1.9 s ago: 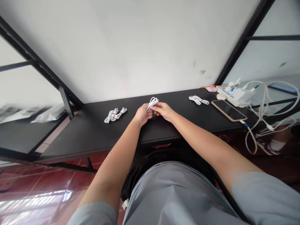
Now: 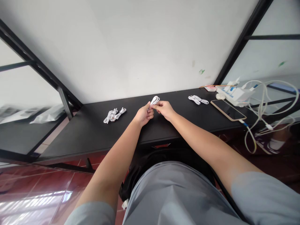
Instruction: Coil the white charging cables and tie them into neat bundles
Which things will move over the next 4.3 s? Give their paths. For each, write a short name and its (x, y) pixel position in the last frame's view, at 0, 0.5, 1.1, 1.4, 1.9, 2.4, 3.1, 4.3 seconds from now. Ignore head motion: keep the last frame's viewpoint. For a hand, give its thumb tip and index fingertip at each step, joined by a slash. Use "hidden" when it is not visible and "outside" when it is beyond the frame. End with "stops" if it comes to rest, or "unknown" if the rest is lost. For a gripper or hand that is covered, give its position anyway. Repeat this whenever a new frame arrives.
white charging cable: (154, 103) (154, 103) (150, 107) (149, 106) (150, 106) (150, 107) stops
left hand: (151, 101)/(151, 108) (152, 102)/(153, 108) (155, 108)/(152, 109) (152, 105)/(152, 107) (151, 104)/(150, 107) (149, 106)/(147, 104) (150, 106)/(151, 105) (152, 107)/(151, 108)

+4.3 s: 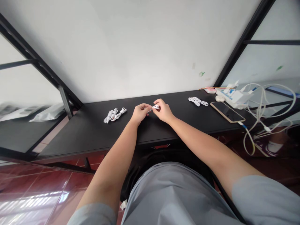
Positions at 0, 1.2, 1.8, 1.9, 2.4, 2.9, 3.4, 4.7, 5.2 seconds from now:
white charging cable: (153, 108) (153, 108) (152, 109) (153, 108) (150, 106) (125, 112) (120, 116) stops
white charging cable: (195, 101) (195, 101) (195, 101) (195, 101) (195, 101) (195, 101) (195, 101) (192, 100) (187, 101)
left hand: (152, 107)/(152, 108) (152, 107)/(152, 107) (152, 108)/(152, 108) (152, 108)/(152, 106) (151, 109)/(150, 108) (124, 116)/(122, 112) (140, 109)/(138, 106) (146, 112)/(146, 110) (146, 112)/(146, 110)
right hand: (153, 109)/(154, 105) (154, 109)/(155, 105) (152, 109)/(156, 107) (153, 109)/(157, 106) (154, 104)/(158, 104) (157, 105)/(160, 103) (160, 105)/(161, 103) (190, 104)/(193, 100) (188, 103)/(188, 102)

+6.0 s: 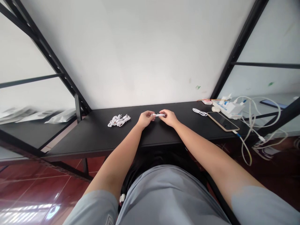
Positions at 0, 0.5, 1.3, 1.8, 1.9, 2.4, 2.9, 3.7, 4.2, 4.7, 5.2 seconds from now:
left hand: (157, 116)/(155, 114) (157, 118)/(155, 116) (156, 117)/(157, 116) (156, 117)/(158, 116) (156, 117)/(158, 116) (156, 118)/(158, 118) (156, 118)/(159, 118) (157, 118)/(159, 118) (157, 118)/(159, 118) (157, 117)/(160, 118) (156, 118)/(156, 116)

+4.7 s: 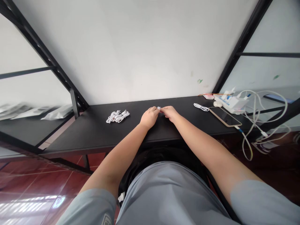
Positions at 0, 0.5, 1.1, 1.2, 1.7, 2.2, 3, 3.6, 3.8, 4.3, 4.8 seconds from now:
white charging cable: (158, 108) (157, 110) (156, 111) (157, 112) (161, 115) (157, 109) (158, 109) (158, 108) (158, 108) (159, 111) (155, 109)
left hand: (157, 113)/(160, 113) (156, 113)/(156, 112) (156, 114)/(155, 112) (157, 115)/(155, 112) (160, 116)/(158, 113) (155, 110)/(152, 109) (155, 111)/(152, 109) (156, 111)/(152, 109) (156, 111)/(152, 109) (157, 114)/(153, 112) (151, 111)/(148, 109)

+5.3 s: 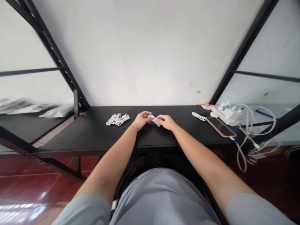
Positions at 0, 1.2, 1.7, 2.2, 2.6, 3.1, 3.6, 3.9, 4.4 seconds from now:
left hand: (153, 118)/(151, 115) (154, 120)/(154, 122) (154, 123)/(152, 122) (150, 121)/(148, 118) (145, 112)/(147, 116) (139, 110)/(142, 117) stops
right hand: (155, 120)/(154, 120) (155, 119)/(156, 119) (156, 120)/(157, 119) (159, 118)/(160, 118) (161, 116)/(163, 116) (166, 110)/(166, 116) (164, 113)/(164, 114) (165, 111)/(162, 115) (160, 113)/(163, 117)

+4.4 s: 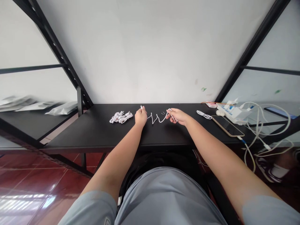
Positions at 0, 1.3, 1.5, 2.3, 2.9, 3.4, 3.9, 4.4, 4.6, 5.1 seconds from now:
left hand: (143, 107)/(146, 114) (144, 107)/(146, 114) (144, 107)/(146, 114) (149, 109)/(151, 116) (158, 111)/(159, 120) (153, 108)/(152, 119) unknown
right hand: (166, 111)/(168, 114) (169, 115)/(172, 112) (168, 115)/(172, 117) (169, 108)/(168, 110) (165, 114)/(164, 117) (163, 119)/(163, 123) (161, 125)/(162, 124) (159, 116)/(162, 116) (161, 107)/(161, 112) (163, 118)/(162, 118)

